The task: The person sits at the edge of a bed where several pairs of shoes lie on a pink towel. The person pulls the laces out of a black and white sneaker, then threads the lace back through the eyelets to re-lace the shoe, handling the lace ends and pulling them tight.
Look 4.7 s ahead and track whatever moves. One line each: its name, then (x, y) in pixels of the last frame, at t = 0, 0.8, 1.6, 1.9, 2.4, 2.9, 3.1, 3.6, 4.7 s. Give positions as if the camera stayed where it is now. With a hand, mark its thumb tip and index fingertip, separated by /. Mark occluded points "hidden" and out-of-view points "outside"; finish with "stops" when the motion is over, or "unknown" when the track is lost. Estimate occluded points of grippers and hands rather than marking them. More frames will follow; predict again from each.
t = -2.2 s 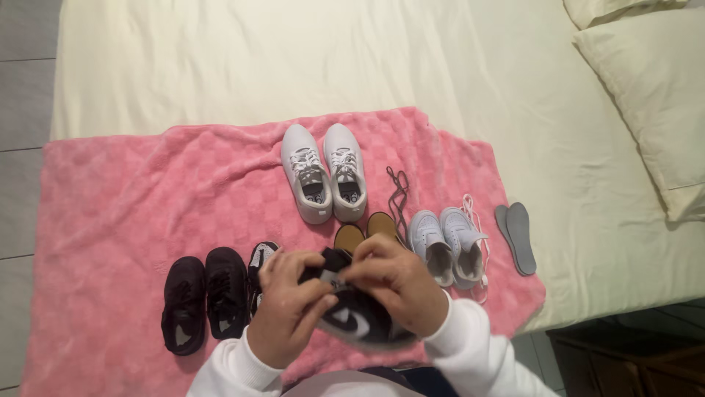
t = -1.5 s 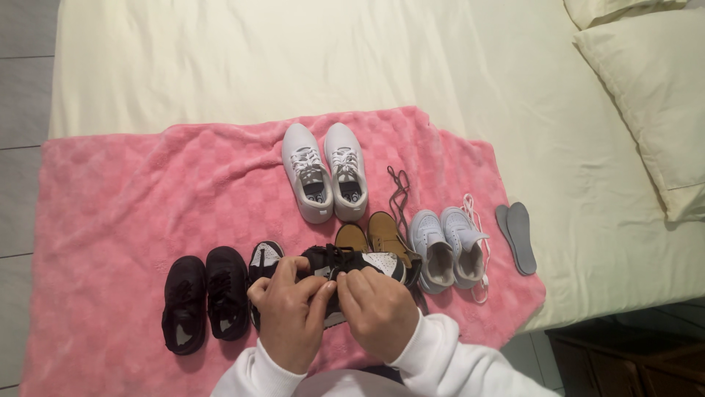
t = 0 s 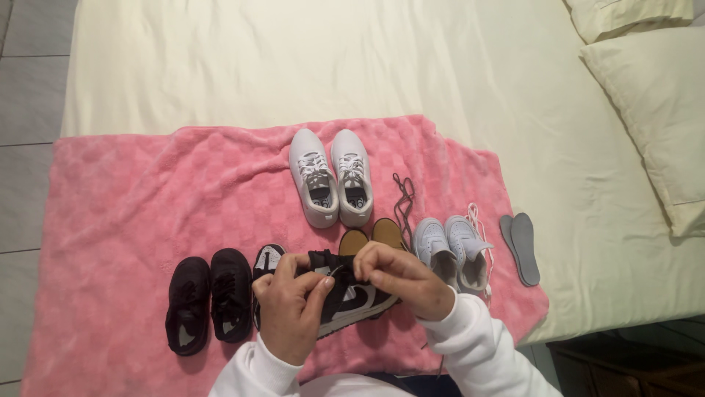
black and white sneaker: (344, 292) (343, 290) (337, 267) (338, 265) (335, 270) (349, 297) (352, 302) (355, 313) (353, 313)
black shoelace: (350, 270) (352, 267) (343, 308) (336, 276) (326, 264) (345, 289) (345, 295) (348, 299) (353, 290)
left hand: (329, 283)/(329, 281) (327, 278)/(327, 276) (318, 275)/(315, 272) (327, 282)/(323, 276) (302, 269)/(304, 265) (326, 296)/(334, 284) (326, 301)/(335, 289) (326, 295)/(332, 290) (325, 291)/(328, 287)
right hand: (374, 281)/(372, 282) (392, 284)/(394, 293) (363, 341)/(369, 341) (343, 291)/(345, 303) outside/(316, 356) (354, 284)/(338, 277) (357, 291)/(344, 282) (358, 286)/(357, 285) (356, 275)/(355, 270)

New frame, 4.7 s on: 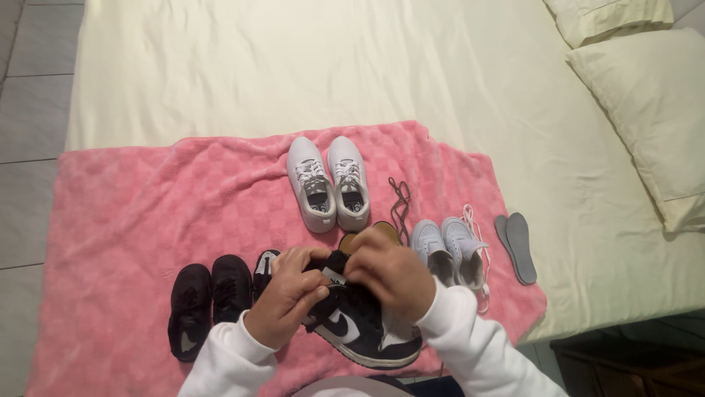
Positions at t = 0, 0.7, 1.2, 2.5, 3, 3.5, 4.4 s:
black and white sneaker: (352, 314) (354, 323) (353, 311) (331, 270) (337, 256) (345, 248) (347, 253)
black shoelace: (352, 291) (359, 300) (356, 276) (339, 260) (323, 248) (351, 254) (349, 311)
left hand: (324, 293)/(328, 290) (326, 296)/(326, 296) (319, 288)/(323, 287) (319, 306)/(317, 284) (317, 280)/(334, 271) (321, 283)/(330, 251) (298, 284)/(312, 277)
right hand: (355, 277)/(354, 272) (362, 291)/(357, 280) (357, 251)/(360, 243) (355, 302)/(362, 237) (371, 282)/(369, 233) (358, 280)/(360, 262) (370, 349)/(372, 337)

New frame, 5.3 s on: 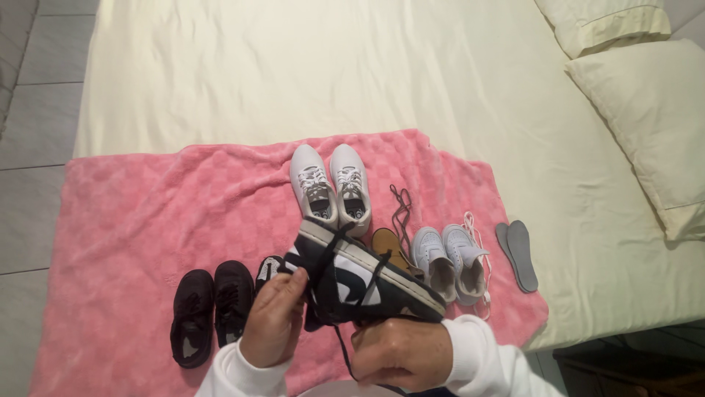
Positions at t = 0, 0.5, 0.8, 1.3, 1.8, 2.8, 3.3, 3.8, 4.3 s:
black and white sneaker: (355, 278) (342, 256) (346, 266) (357, 279) (337, 250) (336, 245) (308, 224) (329, 242) (334, 278)
black shoelace: (342, 342) (336, 298) (334, 301) (339, 338) (330, 304) (330, 325) (320, 295) (329, 301) (345, 329)
left hand: (297, 273)/(307, 285) (293, 267)/(313, 285) (301, 265)/(306, 282) (309, 261)/(307, 278) (294, 255)/(297, 269) (286, 236)/(295, 240) (263, 230)/(274, 235) (293, 259)/(303, 260) (321, 292)/(333, 272)
right hand: (366, 390)/(371, 383) (339, 317)/(344, 308) (339, 321)/(341, 322) (370, 392)/(378, 382) (334, 322)/(336, 302) (361, 384)/(376, 378) (353, 359)/(357, 333) (336, 280)/(334, 291) (348, 302)/(350, 313)

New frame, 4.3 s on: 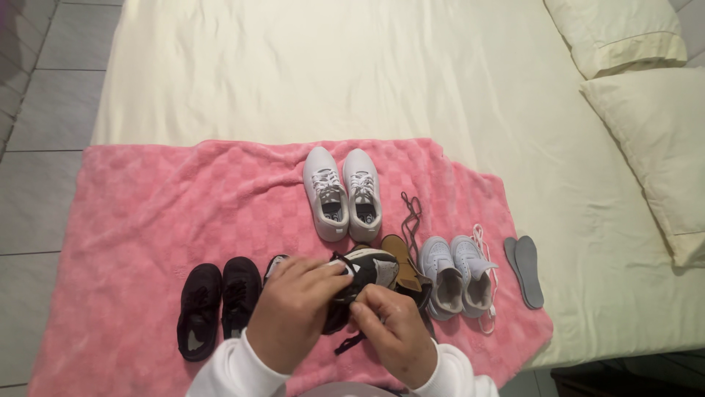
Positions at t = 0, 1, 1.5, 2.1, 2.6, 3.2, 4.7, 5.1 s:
black and white sneaker: (344, 281) (342, 320) (339, 326) (348, 311) (355, 277) (364, 270) (356, 307) (357, 320)
black shoelace: (351, 333) (346, 287) (346, 290) (350, 284) (353, 271) (368, 265) (361, 279) (357, 289)
left hand: (331, 294)/(345, 275) (331, 286)/(330, 285) (328, 294)/(332, 292) (335, 292)/(333, 291) (333, 289)/(335, 273) (340, 300)/(344, 276) (332, 293)/(339, 282) (334, 307)/(354, 286)
right hand: (356, 305)/(357, 317) (335, 287)/(351, 280) (348, 306)/(358, 277) (353, 299)/(359, 292) (354, 287)/(357, 285) (367, 290)/(369, 284) (372, 294)/(375, 280) (363, 286)/(364, 280)

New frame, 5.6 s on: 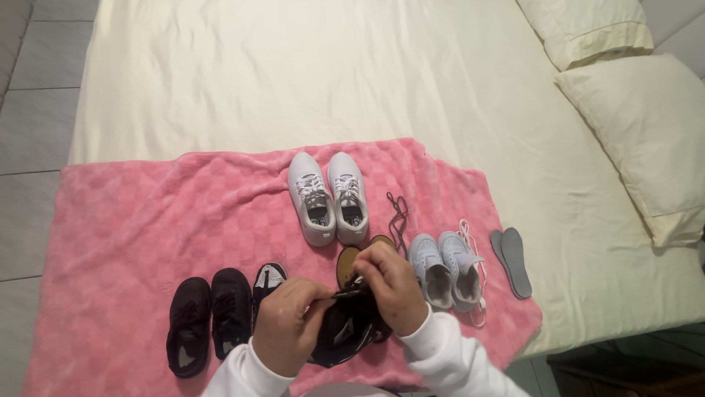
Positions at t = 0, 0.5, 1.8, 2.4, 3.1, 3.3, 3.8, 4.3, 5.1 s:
black and white sneaker: (346, 318) (344, 307) (331, 262) (330, 243) (351, 292) (354, 296) (351, 303) (352, 309) (345, 320)
black shoelace: (355, 282) (347, 275) (337, 249) (336, 245) (343, 282) (347, 279) (361, 258) (345, 283) (362, 262)
left hand: (324, 302)/(326, 294) (324, 289)/(329, 282) (297, 270)/(305, 250) (332, 280)/(328, 259) (326, 282)/(332, 269) (324, 287)/(331, 276) (315, 287)/(324, 280) (320, 299)/(329, 291) (309, 303)/(319, 296)
right hand: (357, 264)/(358, 267) (343, 300)/(352, 295) (351, 258)/(356, 259) (357, 236)/(351, 246) (357, 278)/(353, 260) (357, 274)/(358, 265) (381, 244)/(375, 227) (356, 275)/(355, 269) (394, 218)/(394, 213)

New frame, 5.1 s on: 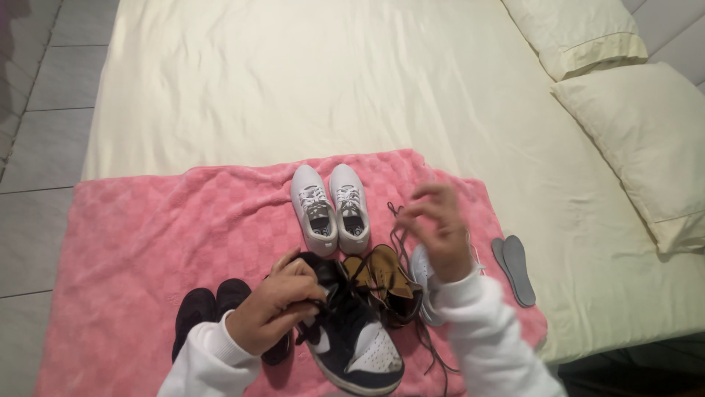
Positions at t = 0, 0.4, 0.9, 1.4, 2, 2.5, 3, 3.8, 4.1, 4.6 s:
black and white sneaker: (347, 329) (349, 327) (345, 326) (350, 332) (347, 326) (322, 264) (340, 266) (351, 247) (339, 242) (344, 242)
black shoelace: (363, 270) (342, 296) (388, 254) (339, 307) (384, 265) (339, 250) (340, 255) (342, 247) (335, 261) (338, 242)
left hand: (311, 312)/(321, 305) (317, 312)/(323, 306) (314, 311)/(316, 304) (316, 316)/(319, 310) (316, 326)/(321, 319) (324, 300)/(329, 283) (328, 292)/(317, 265) (324, 266)/(325, 245) (313, 260)/(314, 228) (320, 264)/(321, 235)
right hand: (394, 227)/(394, 222) (347, 300)/(345, 288) (431, 206)/(439, 205) (337, 305)/(337, 296) (417, 222)/(419, 221) (343, 275)/(373, 264) (344, 271)/(347, 261) (359, 275)/(374, 261) (372, 325)/(377, 320) (341, 273)/(346, 264)

